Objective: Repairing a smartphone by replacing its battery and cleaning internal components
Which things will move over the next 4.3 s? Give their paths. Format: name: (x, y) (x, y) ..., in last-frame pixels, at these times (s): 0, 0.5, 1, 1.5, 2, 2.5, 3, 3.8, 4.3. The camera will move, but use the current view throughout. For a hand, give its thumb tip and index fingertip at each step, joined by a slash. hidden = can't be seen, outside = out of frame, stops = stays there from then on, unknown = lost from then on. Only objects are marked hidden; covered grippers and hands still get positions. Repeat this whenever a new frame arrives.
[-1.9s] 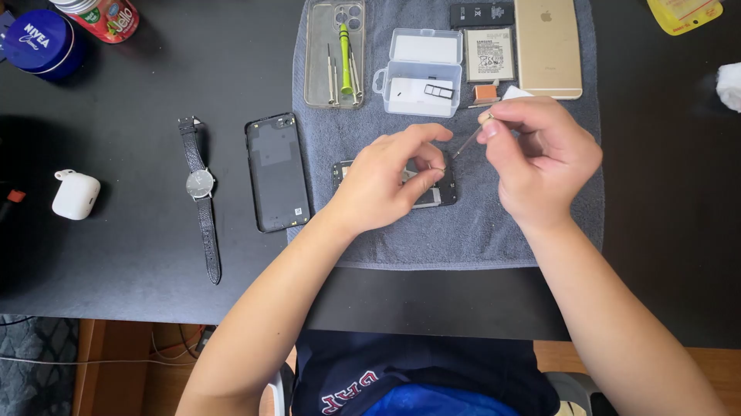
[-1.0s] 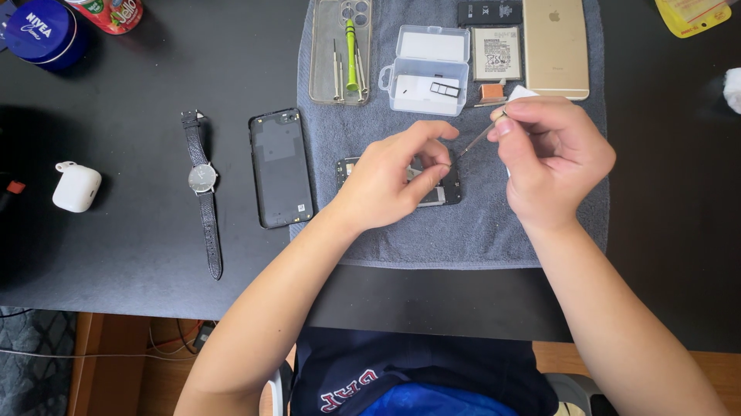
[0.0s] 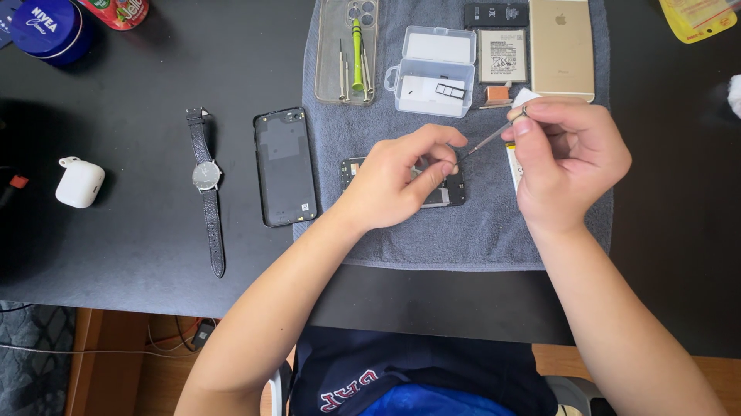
small silver precision screwdriver: (494, 134) (494, 138) (497, 141) (489, 137) (497, 120) (500, 140) (493, 142) (485, 147) (502, 142)
left hand: (445, 166)/(461, 145) (449, 166)/(464, 145) (456, 170)/(468, 154) (456, 166)/(467, 166) (449, 160)/(467, 159) (457, 173)/(466, 140) (461, 179)/(471, 145) (460, 179)/(475, 151) (466, 179)/(474, 148)
right hand: (522, 116)/(535, 116) (520, 117)/(535, 118) (523, 117)/(535, 116) (505, 115)/(512, 114) (503, 108)/(492, 100) (528, 113)/(533, 105) (519, 116)/(521, 113) (507, 119)/(502, 119) (533, 116)/(537, 113)

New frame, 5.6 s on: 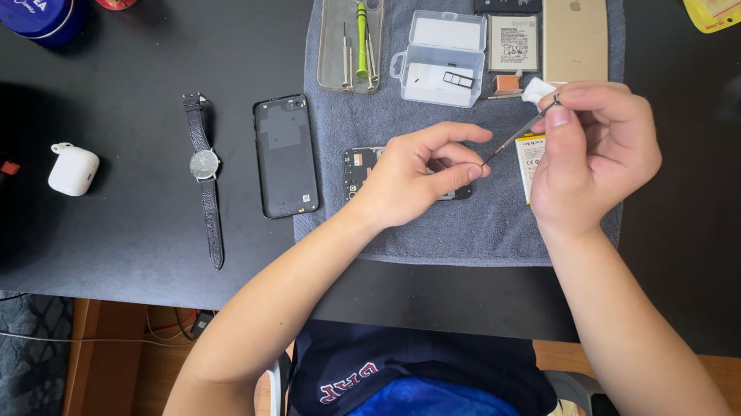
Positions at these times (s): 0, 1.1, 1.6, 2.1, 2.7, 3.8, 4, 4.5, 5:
small silver precision screwdriver: (521, 132) (507, 128) (509, 127) (506, 129) (499, 135) (468, 174) (468, 175) (465, 179) (464, 179)
left hand: (477, 170)/(489, 139) (463, 152)/(473, 151) (463, 156)/(466, 141) (467, 159)/(466, 137) (470, 165)/(470, 146) (451, 192)/(455, 185) (452, 192)/(454, 184) (417, 161)/(440, 146) (437, 196)/(456, 160)
right hand: (562, 105)/(568, 102) (531, 104)/(546, 96) (541, 104)/(559, 98) (534, 107)/(553, 102) (523, 108)/(537, 102) (472, 162)/(477, 167) (470, 164)/(478, 168) (470, 167)/(475, 172) (468, 166)/(482, 180)

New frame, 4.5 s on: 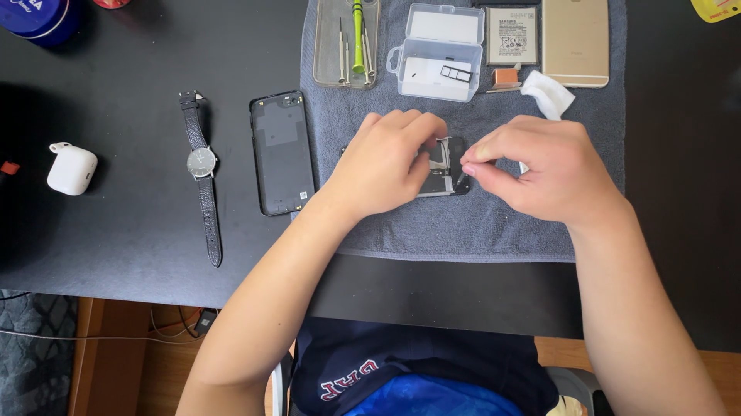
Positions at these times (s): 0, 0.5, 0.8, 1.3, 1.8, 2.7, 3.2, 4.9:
left hand: (415, 157)/(438, 142) (436, 192)/(455, 155) (441, 202)/(455, 151) (443, 199)/(456, 157) (443, 199)/(456, 157) (442, 197)/(455, 158) (445, 198)/(458, 158) (430, 205)/(450, 194)

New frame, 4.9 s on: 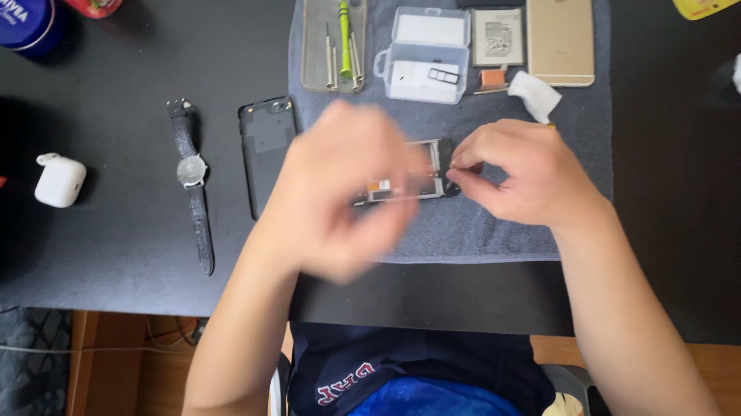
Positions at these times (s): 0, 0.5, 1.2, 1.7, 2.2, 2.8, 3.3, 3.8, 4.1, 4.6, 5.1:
small silver precision screwdriver: (452, 176) (448, 176) (442, 183) (436, 187) (416, 178) (410, 173) stops
right hand: (453, 169)/(466, 176) (453, 161)/(466, 172) (446, 175)/(454, 174) (442, 185)/(444, 182) (419, 172)/(420, 172) (413, 163)/(414, 162) (414, 165)/(418, 169) (412, 165)/(415, 168) (413, 164)/(416, 167) stops

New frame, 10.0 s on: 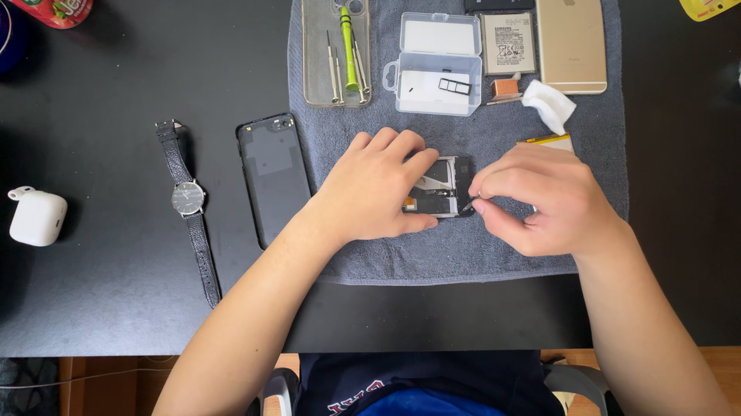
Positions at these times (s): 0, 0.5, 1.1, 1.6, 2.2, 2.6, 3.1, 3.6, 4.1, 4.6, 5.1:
small silver precision screwdriver: (471, 203) (470, 204) (469, 203) (469, 200) (474, 195) (493, 159) (514, 146) stops
left hand: (432, 224)/(432, 158) (432, 224)/(432, 157) (433, 224)/(432, 157) (433, 224)/(433, 158) (433, 224)/(434, 157) (436, 207)/(428, 146) (382, 127)/(396, 92) (378, 126)/(386, 101) (381, 123)/(397, 80) (390, 119)/(396, 76) (398, 118)/(403, 81)
right hand: (475, 195)/(484, 197) (469, 198)/(485, 198) (468, 197)/(483, 198) (469, 195)/(479, 195) (472, 192)/(486, 193) (493, 152)/(503, 146) (510, 142)/(514, 139) (513, 141)/(513, 138) stops

